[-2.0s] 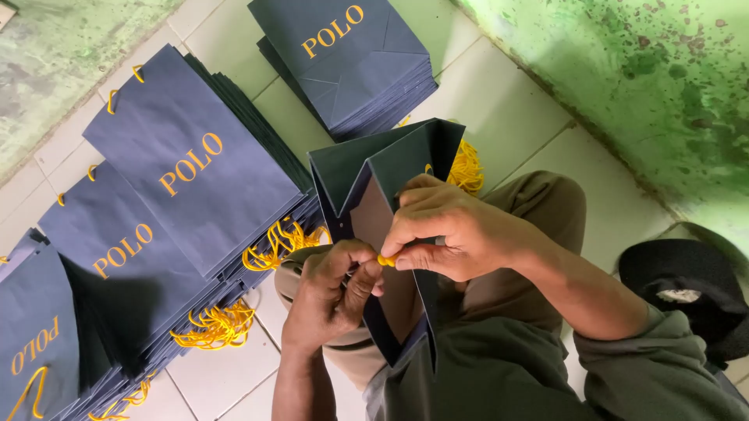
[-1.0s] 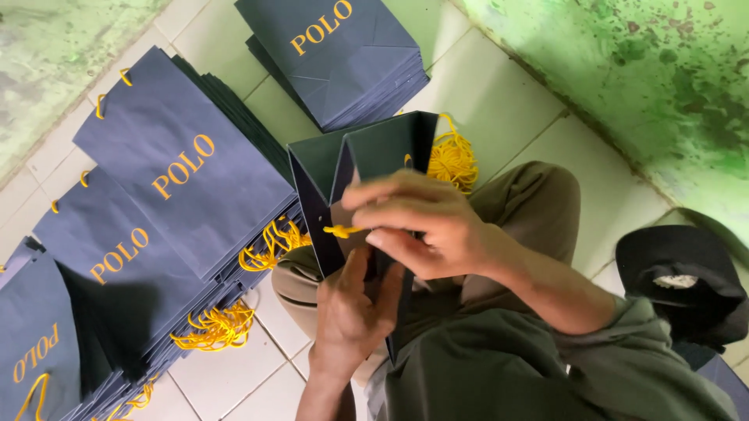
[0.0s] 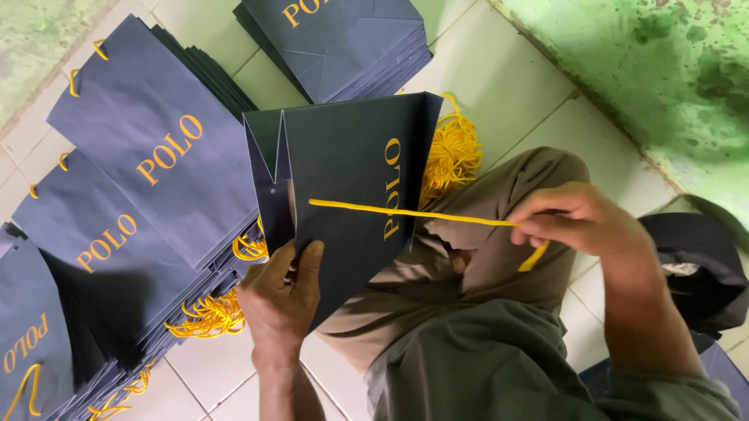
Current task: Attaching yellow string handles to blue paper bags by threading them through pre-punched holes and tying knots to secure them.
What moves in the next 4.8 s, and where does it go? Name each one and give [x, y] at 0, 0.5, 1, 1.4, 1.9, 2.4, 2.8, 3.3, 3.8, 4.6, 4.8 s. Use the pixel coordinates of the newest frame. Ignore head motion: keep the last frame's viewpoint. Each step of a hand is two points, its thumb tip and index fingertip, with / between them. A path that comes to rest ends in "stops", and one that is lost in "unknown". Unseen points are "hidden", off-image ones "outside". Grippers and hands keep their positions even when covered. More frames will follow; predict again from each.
blue POLO paper bag: [342, 193] [353, 198] [374, 189] [382, 188] [385, 187] [389, 185] [391, 186] [396, 185] [394, 182] [392, 177] [386, 176]
yellow string handle: [427, 215] [465, 231] [417, 195] [424, 199] [433, 193] [438, 194] [438, 191] [439, 190] [435, 191] [425, 187] [422, 186]
left hand: [314, 245]/[306, 254] [333, 294]/[323, 279] [374, 289]/[372, 257] [377, 281]/[377, 266] [388, 285]/[384, 266] [398, 289]/[395, 265] [400, 288]/[397, 266] [406, 288]/[402, 267] [411, 291]/[406, 267] [399, 283]/[400, 263] [394, 278]/[397, 255]
right hand: [529, 230]/[513, 227] [649, 270]/[616, 260] [406, 270]/[402, 261] [406, 262]/[407, 257] [405, 259]/[405, 257] [411, 257]/[417, 260] [412, 259]/[408, 255] [421, 253]/[416, 253] [416, 262]/[418, 260] [411, 253]/[406, 254] [409, 254]/[405, 257]

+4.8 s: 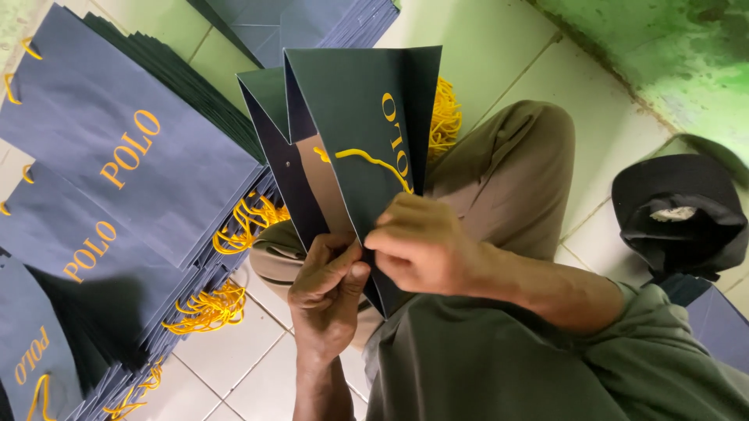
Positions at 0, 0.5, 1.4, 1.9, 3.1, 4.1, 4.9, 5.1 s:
blue POLO paper bag: [346, 161] [346, 161] [339, 164] [355, 160] [356, 160] [364, 161] [371, 166] [369, 154]
yellow string handle: [386, 167] [386, 166] [379, 163] [391, 159] [392, 161] [406, 158] [388, 231] [377, 222]
left hand: [369, 267]/[368, 243] [366, 263]/[362, 242] [367, 246]/[363, 235] [360, 236]/[369, 236] [371, 244]/[382, 250] [381, 236]/[393, 245] [351, 232]/[357, 245] [377, 233]/[375, 233]
right hand: [380, 241]/[373, 246] [381, 239]/[373, 240] [373, 223]/[356, 226] [381, 224]/[359, 206] [393, 233]/[371, 184] [403, 241]/[366, 232] [394, 235]/[416, 240] [379, 234]/[385, 240]

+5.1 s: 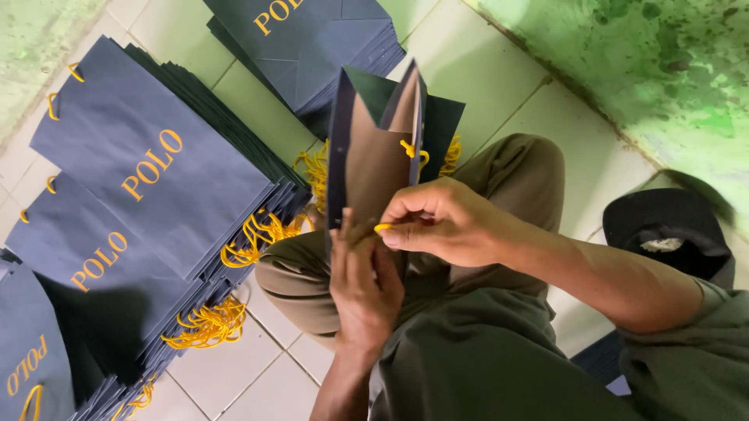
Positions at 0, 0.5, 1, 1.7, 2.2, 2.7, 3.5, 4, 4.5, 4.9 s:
blue POLO paper bag: [380, 164] [395, 161] [390, 161] [386, 165] [384, 164] [374, 167] [365, 166] [365, 173] [367, 169] [376, 171]
yellow string handle: [385, 227] [426, 169] [420, 169] [413, 173] [410, 171] [404, 172] [400, 166] [400, 170] [405, 165] [387, 177]
left hand: [384, 238]/[382, 238] [382, 249]/[377, 243] [373, 238]/[372, 236] [366, 242]/[365, 241] [369, 246]/[370, 242] [361, 255]/[342, 212] [373, 267]/[366, 277] [381, 251]/[375, 239] [367, 251]/[367, 248] [387, 248]/[373, 238]
right hand: [387, 237]/[392, 244] [392, 238]/[385, 236] [378, 232]/[372, 240] [377, 230]/[386, 241] [370, 237]/[382, 242] [377, 234]/[390, 245] [394, 235]/[412, 247] [395, 230]/[409, 238] [393, 225]/[401, 223] [383, 232]/[379, 219]

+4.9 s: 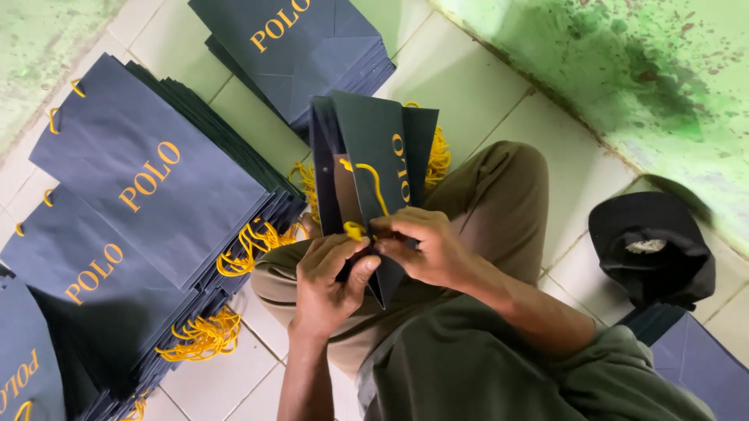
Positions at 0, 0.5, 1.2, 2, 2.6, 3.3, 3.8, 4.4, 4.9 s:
blue POLO paper bag: [366, 181] [348, 164] [308, 200] [235, 205] [203, 229] [261, 233] [281, 221] [283, 230] [285, 221]
yellow string handle: [377, 187] [401, 146] [265, 31] [164, 212] [107, 238] [197, 253] [234, 260] [230, 262] [226, 260]
yellow string handle: hidden hidden hidden hidden [384, 177] [392, 131] [326, 276] [324, 244] [312, 276]
left hand: [379, 255]/[365, 246] [318, 249]/[329, 235] [68, 159]/[129, 110] [181, 286]/[175, 313] [200, 287]/[194, 306] [289, 291]/[249, 260] [324, 299]/[316, 283] [317, 295]/[311, 290] [309, 297]/[250, 266]
right hand: [375, 240]/[370, 227] [413, 171]/[391, 192] outside [356, 38]/[372, 46] [381, 189]/[386, 191] [389, 164]/[392, 146] [328, 267]/[325, 247] [334, 278]/[310, 268] [324, 277]/[312, 270]

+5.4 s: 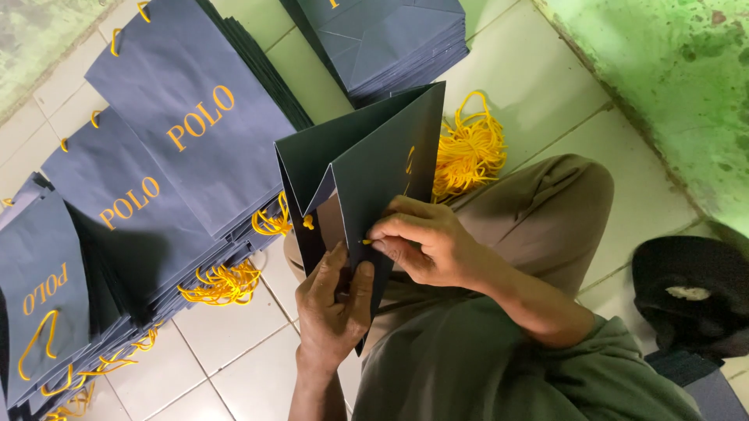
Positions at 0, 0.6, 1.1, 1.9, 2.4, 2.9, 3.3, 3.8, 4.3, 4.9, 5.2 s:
blue POLO paper bag: [360, 193] [359, 190] [366, 188] [371, 187] [378, 196] [389, 191] [380, 196] [403, 181] [391, 183] [394, 180] [398, 181]
yellow string handle: [308, 222] [309, 226] [321, 223] [322, 224] [332, 231] [347, 210] [334, 201] [370, 205] [358, 201] [358, 199] [364, 201]
yellow string handle: [369, 242] [369, 244] [392, 237] [427, 210] [430, 213] [442, 216] [383, 226] [401, 222] [400, 222] [404, 219] [406, 222]
left hand: [365, 268]/[354, 241] [373, 275]/[361, 238] [381, 276]/[383, 234] [390, 239]/[398, 240] [389, 245]/[396, 255] [378, 230]/[398, 233] [339, 234]/[358, 230] [410, 230]/[413, 229] [397, 231]/[387, 210] [399, 218]/[404, 218] [397, 220]/[397, 224]
right hand: [380, 242]/[374, 239] [379, 239]/[378, 240] [402, 235]/[394, 229] [412, 223]/[403, 247] [403, 244]/[401, 245] [410, 245]/[392, 230] [429, 207]/[416, 210] [416, 219]/[399, 223] [411, 220]/[405, 225] [417, 211]/[407, 220] [417, 210]/[421, 228]

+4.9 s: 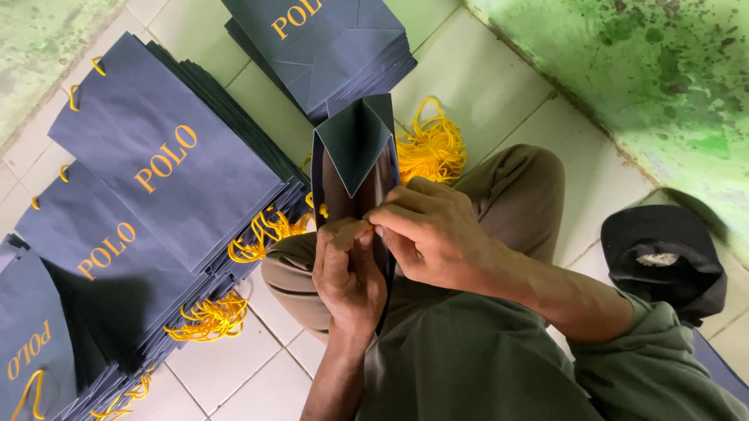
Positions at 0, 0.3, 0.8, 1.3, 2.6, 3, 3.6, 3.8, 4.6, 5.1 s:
blue POLO paper bag: [355, 189] [359, 190] [360, 192] [350, 197] [355, 200] [354, 202] [360, 198] [349, 190] [308, 208] [310, 207]
yellow string handle: [323, 212] [330, 212] [331, 215] [319, 216] [322, 214] [317, 217] [324, 214] [307, 199] [238, 220] [244, 219]
yellow string handle: [369, 225] [372, 227] [375, 231] [379, 239] [378, 239] [387, 242] [388, 237] [373, 194] [402, 193] [362, 204]
left hand: [365, 225]/[370, 224] [365, 228]/[366, 231] [369, 232]/[375, 228] [380, 241]/[375, 234] [395, 247]/[370, 220] [386, 246]/[384, 242] [419, 270]/[390, 250] [368, 242]/[368, 257] [314, 249]/[303, 233] [320, 272]/[314, 252]
right hand: [378, 215]/[370, 224] [377, 214]/[384, 231] [372, 229]/[384, 231] [375, 229]/[390, 238] [381, 217]/[392, 229] [393, 220]/[415, 237] [386, 209]/[407, 227] [402, 178]/[408, 146] [523, 202]/[514, 187] [414, 270]/[402, 269]

